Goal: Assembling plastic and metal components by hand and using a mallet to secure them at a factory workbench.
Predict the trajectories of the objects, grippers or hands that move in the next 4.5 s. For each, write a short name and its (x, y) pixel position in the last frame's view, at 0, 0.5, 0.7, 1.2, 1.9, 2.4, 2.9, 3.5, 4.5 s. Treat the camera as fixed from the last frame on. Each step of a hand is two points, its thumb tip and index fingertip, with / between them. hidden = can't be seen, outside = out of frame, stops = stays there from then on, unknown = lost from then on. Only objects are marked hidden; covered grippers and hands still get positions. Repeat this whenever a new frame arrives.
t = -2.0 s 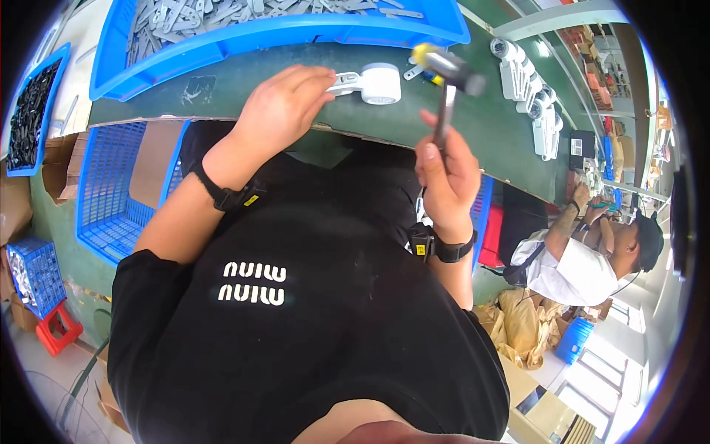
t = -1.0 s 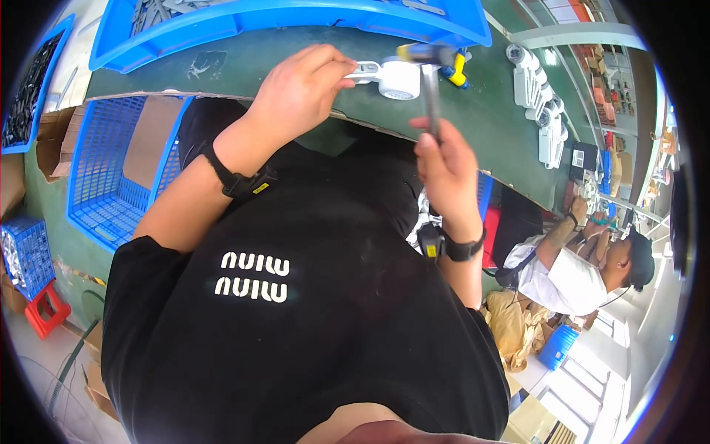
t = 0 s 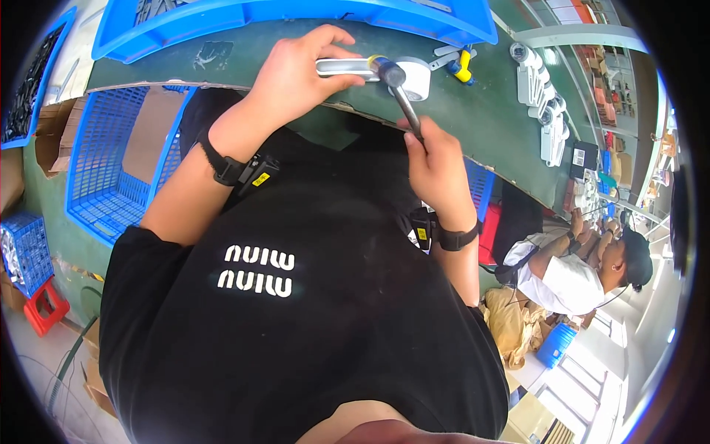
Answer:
mallet with yellow and black head: (399, 93) (501, 133) (437, 88) (471, 91) (457, 84) (468, 91) (464, 75) (458, 50) (424, 38)
white handheld fan body: (372, 71) (388, 74) (383, 73) (386, 72) (289, 55) (324, 58) (324, 58) (324, 58) (346, 75)
gray plastic cover strip: hidden hidden hidden hidden hidden hidden outside (405, 74) (362, 69)
left hand: (358, 78)/(348, 44) (360, 79)/(350, 47) (357, 79)/(347, 48) (360, 78)/(352, 41) (373, 80)/(384, 58) outside outside (374, 54)/(388, 50) (351, 76)/(362, 27)
right hand: (420, 133)/(414, 122) (435, 148)/(429, 142) (429, 136)/(423, 136) (424, 134)/(416, 130) (442, 113)/(430, 111) (440, 116)/(434, 113) unknown

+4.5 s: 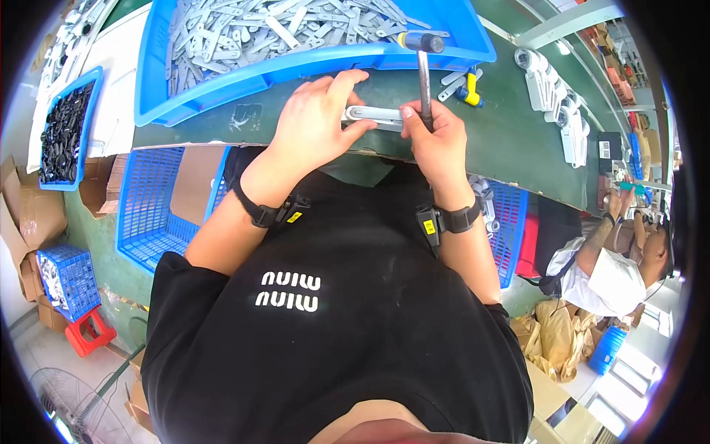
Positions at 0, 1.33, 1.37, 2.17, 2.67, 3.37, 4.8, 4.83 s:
mallet with yellow and black head: (424, 72) (397, 86) (397, 86) (418, 136) (465, 134) (415, 121) (413, 130) (397, 125)
white handheld fan body: (364, 119) (379, 120) (380, 119) (375, 120) (383, 130) (372, 99) (377, 111) (374, 110)
gray plastic cover strip: (375, 113) (385, 116) (387, 116) (385, 117) (396, 131) (362, 108) (352, 115) (349, 115)
left hand: (367, 122)/(366, 77) (373, 127)/(374, 116) (373, 127)/(373, 117) (370, 125)/(372, 118) (364, 130)/(386, 120) (354, 125)/(356, 107) (352, 122)/(344, 85) (353, 122)/(346, 82)
right hand: (402, 109)/(400, 113) (399, 116)/(399, 114) (400, 116)/(401, 113) (429, 169)/(433, 172) (441, 166)/(435, 174) (416, 155)/(408, 160) (417, 160)/(417, 169) (413, 159)/(413, 166)

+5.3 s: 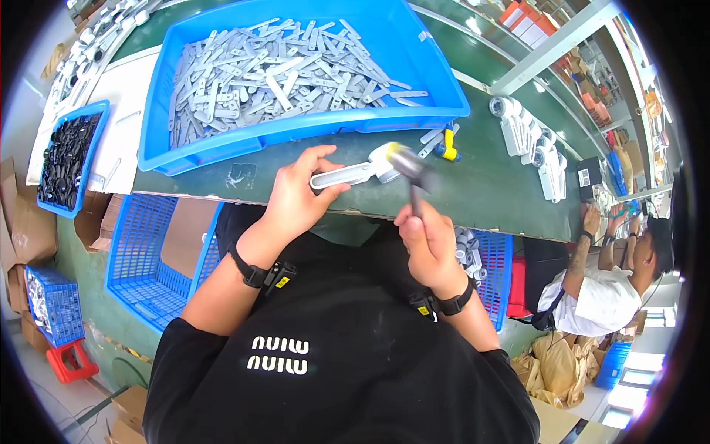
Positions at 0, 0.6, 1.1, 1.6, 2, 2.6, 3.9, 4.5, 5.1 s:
mallet with yellow and black head: (414, 184) (414, 177) (349, 188) (458, 178) (458, 181) (443, 168) (528, 136) (518, 157) (493, 185)
white handheld fan body: (364, 171) (368, 171) (367, 170) (374, 168) (376, 168) (373, 167) (182, 246) (194, 255) (198, 250)
gray plastic cover strip: (341, 175) (343, 176) (349, 175) (355, 173) (360, 173) (354, 173) hidden hidden hidden
left hand: (342, 186)/(332, 150) (346, 187)/(333, 147) (344, 187)/(324, 142) (349, 187)/(340, 174) (349, 188)/(356, 169) (348, 183)/(349, 166) (158, 230)/(162, 232) (191, 253)/(187, 249) (205, 235)/(204, 234)
right hand: (399, 218)/(403, 228) (398, 214)/(395, 217) (371, 216)/(385, 226) (414, 214)/(408, 226) (416, 215)/(411, 223) (406, 209)/(404, 220) (518, 158)/(522, 150) (526, 151)/(526, 161) (449, 210)/(445, 197)

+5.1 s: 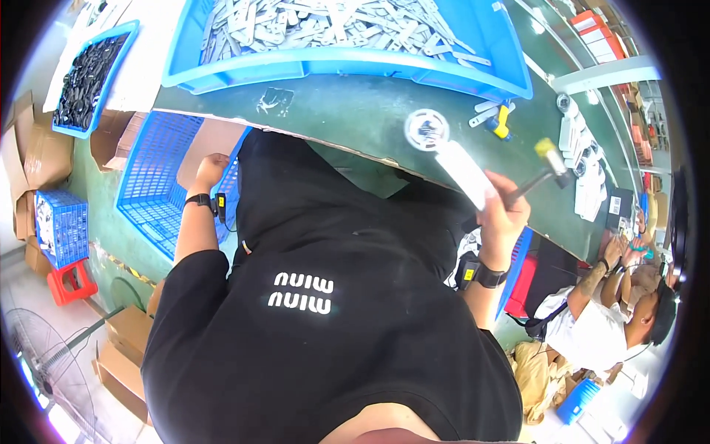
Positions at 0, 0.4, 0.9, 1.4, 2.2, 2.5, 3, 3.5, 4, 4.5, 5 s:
mallet with yellow and black head: (538, 180) (460, 136) (510, 143) (491, 138) (483, 125) (506, 128) (487, 113) (470, 109) (460, 108) (460, 107) (498, 170)
white handheld fan body: (217, 170) (222, 164) (231, 153) stops
white handheld fan body: (449, 155) (391, 142) (382, 139) (382, 139) (382, 139) (403, 142) (387, 132) (403, 136) (420, 140) stops
gray plastic cover strip: hidden hidden hidden hidden (424, 164) (431, 138) (414, 135) (418, 135) (426, 138) (426, 137) (432, 139)
left hand: (227, 158)/(227, 157) (254, 162)/(257, 162) (327, 23)/(347, 23) (339, 13)/(345, 6) (410, 163)/(423, 155) (401, 149)/(411, 114) (405, 140)/(408, 104) (403, 143)/(396, 130) (408, 144)/(409, 133) (413, 142)/(408, 137) (412, 141)/(408, 139)
right hand: (488, 189)/(487, 175) (446, 163)/(448, 141) (476, 164)/(473, 138) (459, 158)/(451, 146) (445, 143)/(433, 134) (457, 140)/(456, 136) (444, 136)/(445, 136) (437, 138)/(440, 135) (434, 138)/(432, 136) (433, 138)/(433, 137) (473, 193)/(475, 196)

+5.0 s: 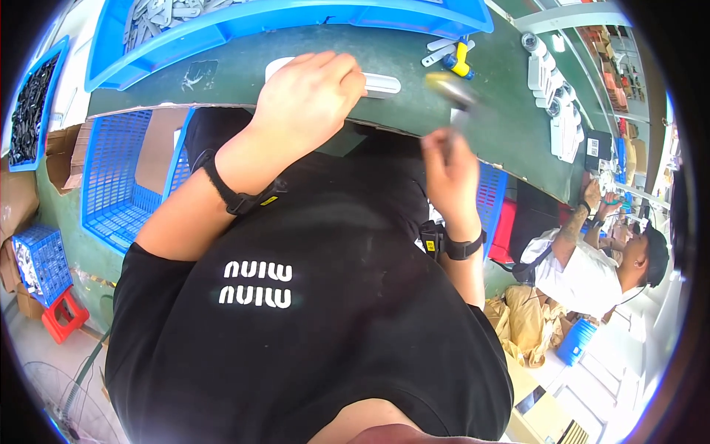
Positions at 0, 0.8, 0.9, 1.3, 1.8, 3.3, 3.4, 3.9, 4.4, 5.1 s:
mallet with yellow and black head: (459, 109) (416, 101) (476, 110) (451, 117) (438, 72) (489, 88) (442, 75) (415, 77) (383, 79) (462, 63)
white handheld fan body: (364, 84) (362, 81) (361, 83) (347, 78) (358, 58) (359, 60) (361, 60) (359, 58) (343, 65) (376, 75)
gray plastic cover strip: (377, 82) (371, 79) (376, 82) (349, 108) (337, 65) (330, 70) (332, 69) (328, 69) (313, 73) hidden
left hand: (353, 88)/(349, 87) (358, 88)/(350, 87) (354, 89)/(354, 76) (335, 95)/(364, 84) (315, 85)/(322, 63) (329, 85)/(313, 60) (329, 85)/(313, 60) (332, 83)/(299, 36) (320, 85)/(310, 68) (364, 94)/(373, 56)
right hand: (434, 136)/(437, 140) (411, 136)/(415, 134) (428, 138)/(430, 140) (425, 152)/(430, 157) (422, 121)/(421, 127) (408, 113)/(418, 117) (398, 112)/(409, 112) (384, 120)/(389, 115) (381, 129)/(380, 123) (433, 109)/(432, 99)

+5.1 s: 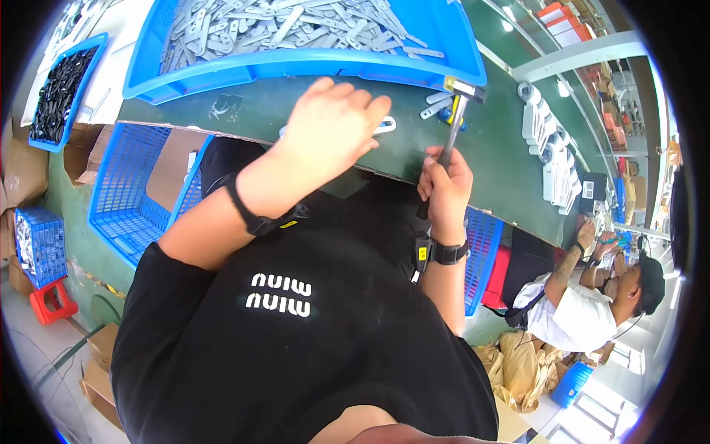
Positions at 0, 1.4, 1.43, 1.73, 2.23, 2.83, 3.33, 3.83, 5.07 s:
mallet with yellow and black head: (457, 117) (453, 125) (454, 126) (447, 110) (447, 103) (418, 95) (404, 96) (404, 98) (415, 161)
white handheld fan body: (379, 125) (331, 123) (331, 123) (331, 123) (348, 130) (354, 133) (356, 132) (365, 135) (366, 132)
gray plastic cover strip: hidden (311, 5) (323, 21) (387, 153) (366, 130) (368, 132) (368, 130) (376, 135) (380, 133)
left hand: (367, 143)/(378, 109) (294, 23)/(285, 16) (302, 27)/(294, 18) (358, 142)/(359, 135) (350, 139)/(354, 112) (352, 138)/(340, 123) (352, 132)/(345, 122) (360, 140)/(364, 133) (361, 132)/(361, 130)
right hand: (429, 159)/(428, 149) (421, 164)/(422, 159) (421, 163)/(421, 157) (403, 148)/(396, 136) (402, 135)/(401, 140) (394, 137)/(398, 142) (390, 134)/(388, 138) (388, 136)/(390, 138) (418, 202)/(421, 190)

